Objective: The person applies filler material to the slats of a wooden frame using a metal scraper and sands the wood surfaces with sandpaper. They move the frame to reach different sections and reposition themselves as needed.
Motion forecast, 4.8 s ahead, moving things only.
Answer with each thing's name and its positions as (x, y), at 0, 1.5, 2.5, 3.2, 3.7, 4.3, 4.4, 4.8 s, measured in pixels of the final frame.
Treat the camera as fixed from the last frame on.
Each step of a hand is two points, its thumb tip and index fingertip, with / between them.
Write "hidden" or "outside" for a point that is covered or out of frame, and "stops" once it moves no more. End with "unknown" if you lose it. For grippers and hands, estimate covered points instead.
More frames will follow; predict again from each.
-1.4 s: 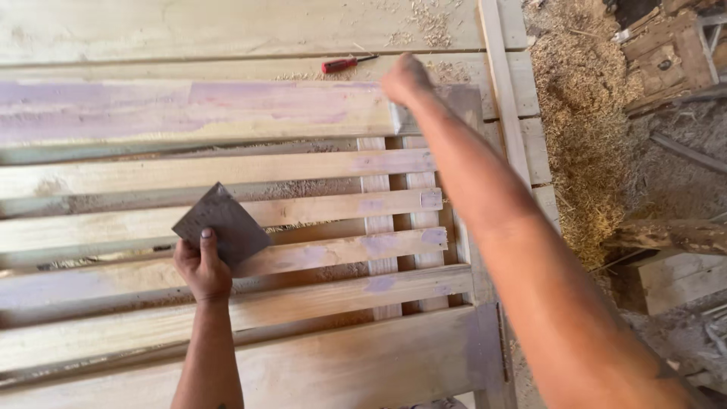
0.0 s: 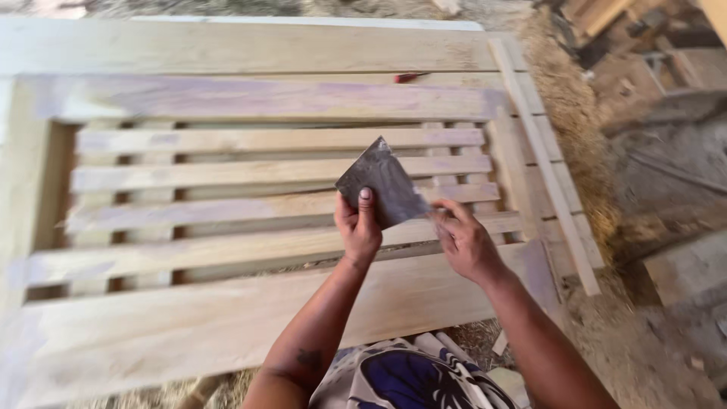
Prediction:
large square metal scraper: (381, 185) (317, 264) (355, 248) (442, 332) outside outside outside outside
small metal scraper: (436, 218) (469, 82) (453, 165) outside outside outside outside outside
left hand: (370, 190)/(367, 172) (308, 269)/(299, 258) (343, 257)/(337, 244) (427, 320)/(431, 308) outside outside outside outside
right hand: (440, 229)/(431, 207) (471, 84)/(464, 80) (462, 172)/(456, 153) outside outside outside outside outside

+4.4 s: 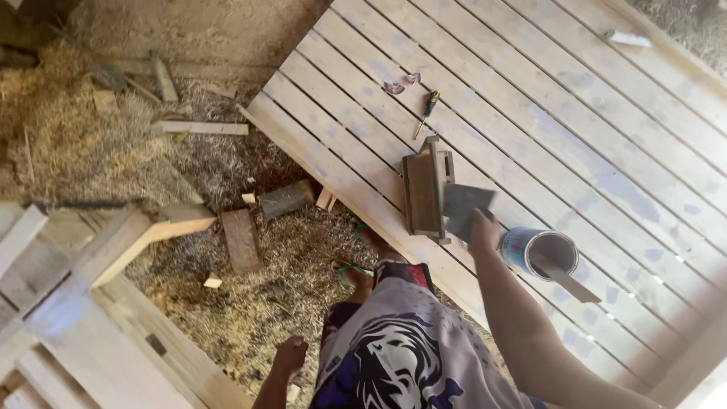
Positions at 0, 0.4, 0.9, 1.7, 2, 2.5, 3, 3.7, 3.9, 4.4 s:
large square metal scraper: (467, 203) (537, 241) (482, 277) hidden hidden hidden hidden hidden hidden hidden
small metal scraper: (461, 224) (518, 252) (467, 286) hidden hidden hidden hidden hidden hidden hidden
slatted wooden frame: (62, 364) (62, 364) (62, 364) (62, 364) (62, 364) (62, 364) outside outside outside outside
left hand: (313, 332)/(309, 333) (300, 278)/(299, 270) (301, 285)/(299, 276) outside outside outside outside outside outside outside
right hand: (475, 204)/(478, 202) (541, 246)/(541, 249) (484, 278)/(485, 282) (280, 239)/(286, 236) (197, 335)/(211, 342) (176, 357)/(192, 351) (155, 367)/(173, 357) outside outside outside

